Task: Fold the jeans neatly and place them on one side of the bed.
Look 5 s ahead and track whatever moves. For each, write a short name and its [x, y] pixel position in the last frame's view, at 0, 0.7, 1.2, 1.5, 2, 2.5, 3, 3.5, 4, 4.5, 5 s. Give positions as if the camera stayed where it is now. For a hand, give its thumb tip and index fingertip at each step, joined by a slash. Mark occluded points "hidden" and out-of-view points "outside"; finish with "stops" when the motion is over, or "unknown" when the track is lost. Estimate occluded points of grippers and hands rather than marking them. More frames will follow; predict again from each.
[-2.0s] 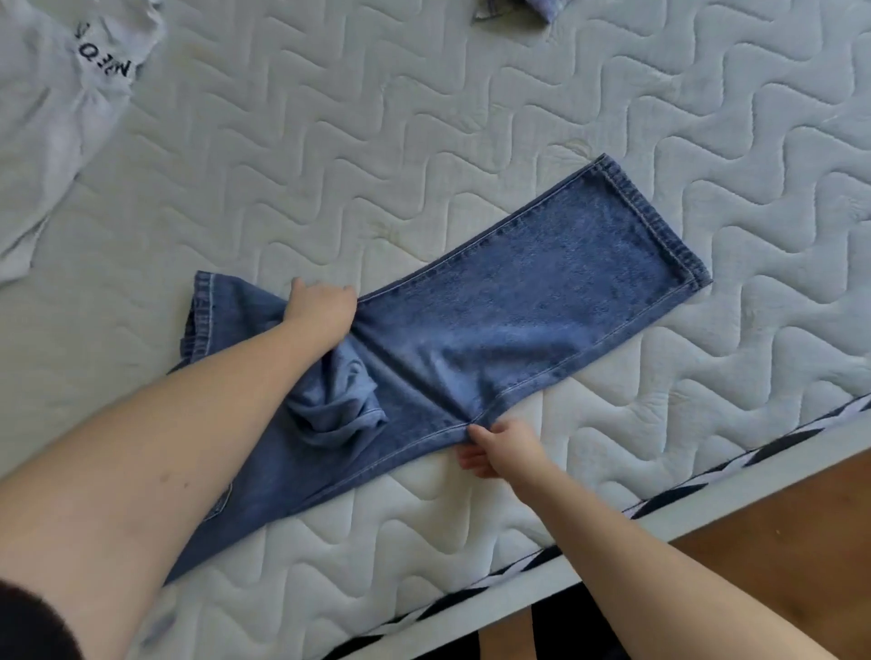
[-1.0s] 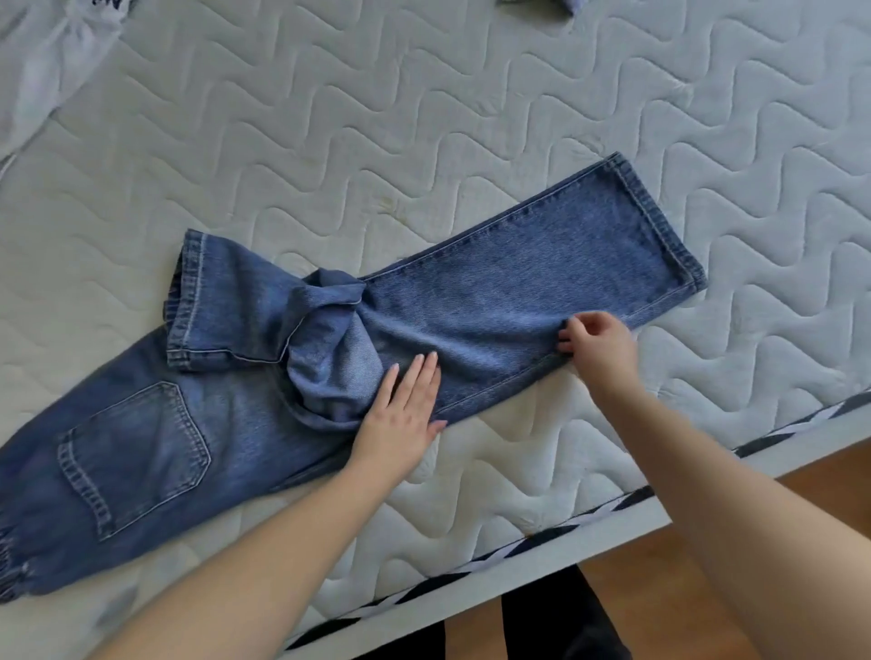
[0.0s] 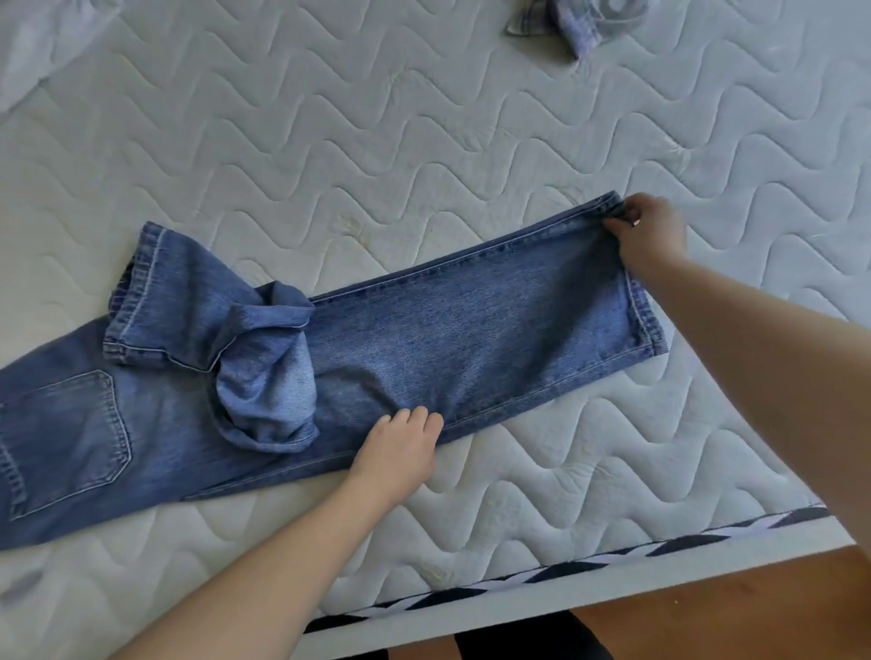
blue jeans: [313, 374] [310, 375] [262, 390] [250, 396] [243, 396] [232, 396] [177, 417] [224, 400] [222, 390] [226, 393] [109, 461]
left hand: [411, 467]/[420, 449] [453, 441]/[435, 420] [226, 483]/[213, 471] [178, 502]/[158, 464] [96, 516]/[121, 490] [123, 372]/[173, 377] [190, 279]/[176, 265] [241, 401]/[207, 321] [312, 438]/[316, 445] [321, 435]/[318, 430] [250, 564]/[220, 569]
right hand: [607, 223]/[616, 219] [632, 330]/[654, 300] [253, 446]/[296, 385] [285, 380]/[277, 383] [319, 391]/[320, 376] [275, 390]/[311, 344] [284, 379]/[316, 308] [329, 402]/[323, 399] [405, 372]/[400, 367] [375, 379]/[357, 374] [295, 536]/[257, 525]

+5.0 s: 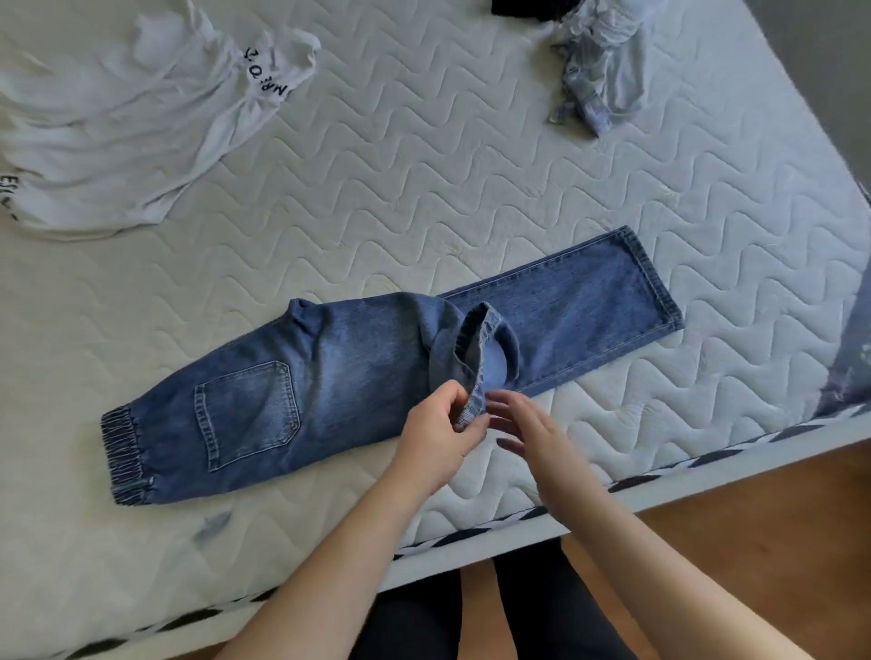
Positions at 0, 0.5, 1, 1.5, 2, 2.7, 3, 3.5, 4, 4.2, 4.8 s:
blue jeans: [401, 361] [392, 380] [411, 424] [465, 414] [407, 427] [517, 354] [594, 317] [573, 319] [565, 321] [574, 319] [528, 335]
left hand: [485, 415]/[472, 416] [441, 440]/[449, 456] [487, 410]/[519, 356] [297, 391]/[315, 397] [169, 360]/[196, 353] [640, 242]/[648, 204] [688, 213]/[687, 217] [629, 236]/[617, 232] [619, 247]/[613, 238] [634, 242]/[632, 235] [560, 256]/[562, 237]
right hand: [508, 399]/[482, 397] [498, 421]/[485, 411] [470, 496]/[475, 493] [525, 483]/[466, 441] [457, 480]/[431, 451] [733, 363]/[727, 349] [749, 338]/[747, 332] [682, 314]/[688, 322] [663, 321]/[680, 318] [678, 319]/[691, 316] [680, 326]/[675, 311]

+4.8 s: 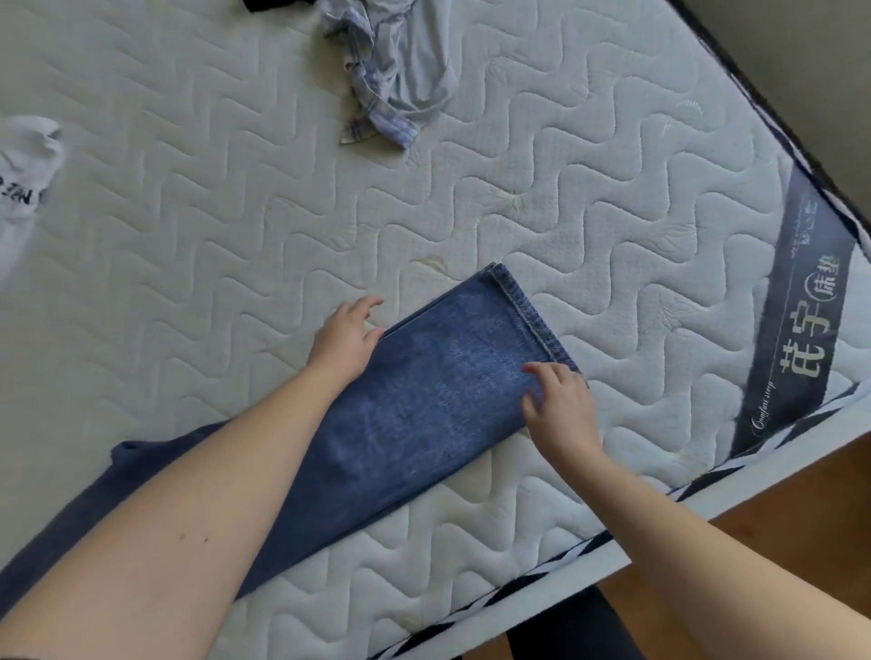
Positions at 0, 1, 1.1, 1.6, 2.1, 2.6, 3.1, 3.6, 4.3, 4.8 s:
blue jeans: [333, 463] [249, 499] [242, 503] [231, 503] [218, 525] [233, 517] [254, 499] [246, 502] [226, 523] [241, 526]
left hand: [376, 329]/[378, 302] [142, 463]/[129, 456] [144, 470]/[128, 465] [127, 446]/[126, 446] [133, 518]/[131, 501] [147, 501]/[140, 494] [163, 460]/[155, 444] [142, 467]/[134, 464] [115, 519]/[97, 486] [175, 564]/[168, 531]
right hand: [528, 395]/[524, 370] [216, 429]/[216, 400] [190, 445]/[202, 413] [200, 449]/[198, 424] [206, 476]/[191, 456] [235, 438]/[232, 419] [232, 414]/[244, 409] [233, 413]/[245, 409] [233, 453]/[210, 445] [244, 515]/[242, 463]

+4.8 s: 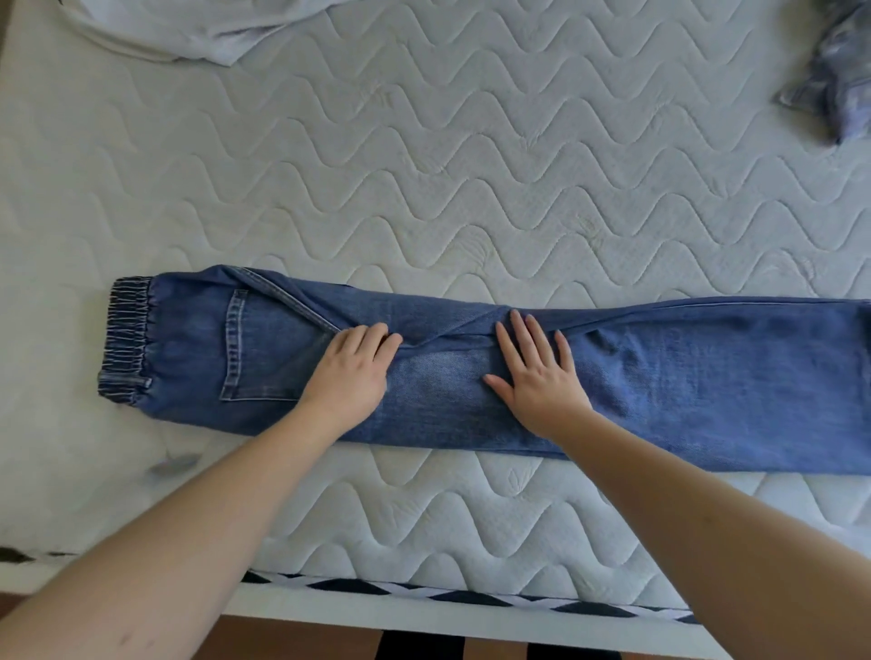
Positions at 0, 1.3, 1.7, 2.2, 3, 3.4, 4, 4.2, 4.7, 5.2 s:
blue jeans: [470, 381] [477, 367] [483, 368] [460, 368] [453, 370] [470, 371] [521, 372] [541, 374] [571, 368] [588, 362]
left hand: [374, 373]/[386, 338] [396, 340]/[408, 295] [397, 341]/[407, 296] [344, 324]/[338, 284] [290, 326]/[295, 288] [333, 309]/[324, 299] [523, 339]/[530, 298] [599, 352]/[610, 311] [673, 407]/[699, 344] [676, 398]/[691, 346]
right hand: [489, 373]/[504, 323] [561, 295]/[544, 296] [555, 302]/[542, 296] [433, 348]/[438, 303] [456, 336]/[470, 286] [486, 339]/[499, 293] [630, 352]/[641, 314] [709, 373]/[724, 337] [857, 388]/outside [866, 365]/[861, 352]

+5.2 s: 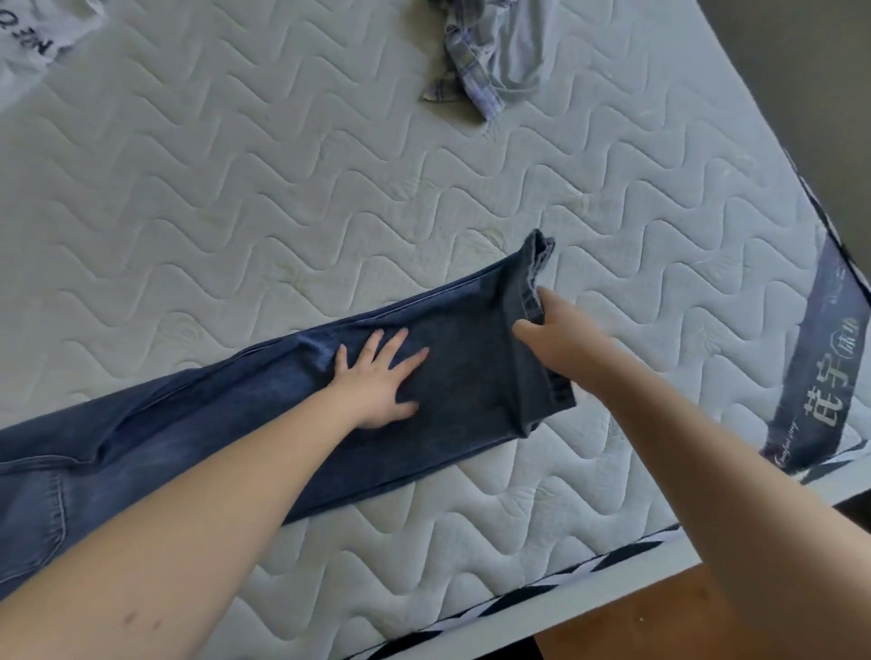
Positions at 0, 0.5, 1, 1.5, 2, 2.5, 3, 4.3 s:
blue jeans: [293, 415] [110, 468] [106, 491] [111, 486] [109, 485] [115, 489] [123, 490] [255, 451]
left hand: [418, 402]/[423, 346] [200, 327]/[244, 334] [75, 422]/[138, 423] [188, 442]/[149, 448] [157, 476]/[135, 439] [129, 437]/[140, 458] [161, 440]/[130, 394] [298, 422]/[283, 378]
right hand: [517, 324]/[515, 311] [245, 406]/[224, 343] [128, 492]/[131, 424] [239, 458]/[235, 414] [319, 437]/[322, 380] [349, 375]/[379, 356] [339, 390]/[368, 384] [473, 380]/[471, 376]

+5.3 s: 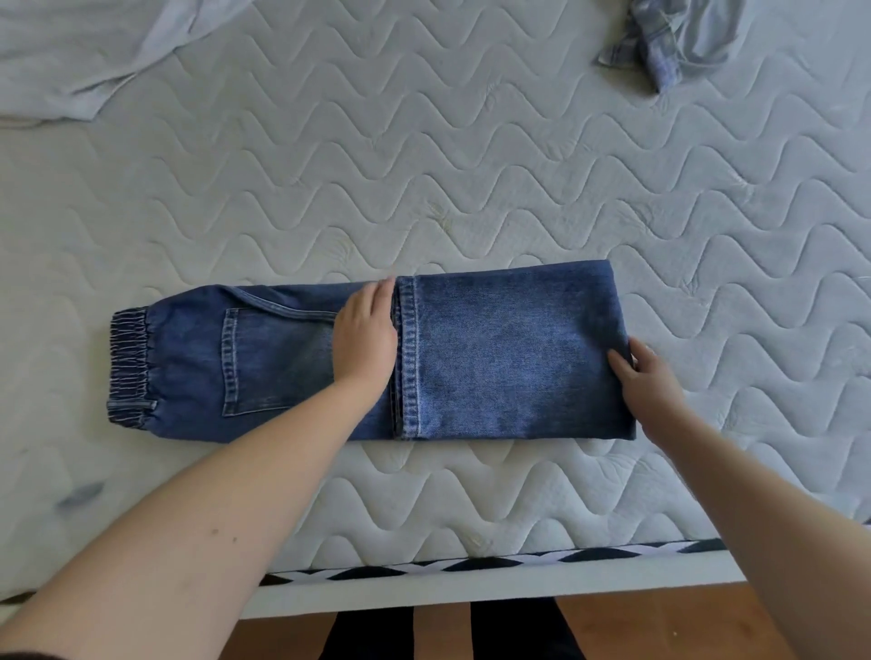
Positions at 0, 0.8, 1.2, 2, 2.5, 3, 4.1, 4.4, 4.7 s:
blue jeans: [381, 357] [284, 368] [197, 354] [254, 365] [256, 372] [249, 370] [252, 365] [239, 358] [247, 363]
left hand: [387, 320]/[383, 276] [304, 312]/[334, 306] [156, 297]/[192, 296] [149, 341]/[156, 342] [166, 315]/[151, 279] [151, 286]/[165, 289] [148, 358]/[127, 368] [98, 341]/[104, 350] [123, 353]/[119, 374]
right hand: [610, 352]/[598, 348] [378, 293]/[349, 270] [184, 324]/[167, 315] [333, 327]/[350, 285] [342, 297]/[352, 265] [340, 271]/[349, 281] [369, 289]/[376, 307] [371, 294]/[378, 310] [351, 310]/[362, 329]

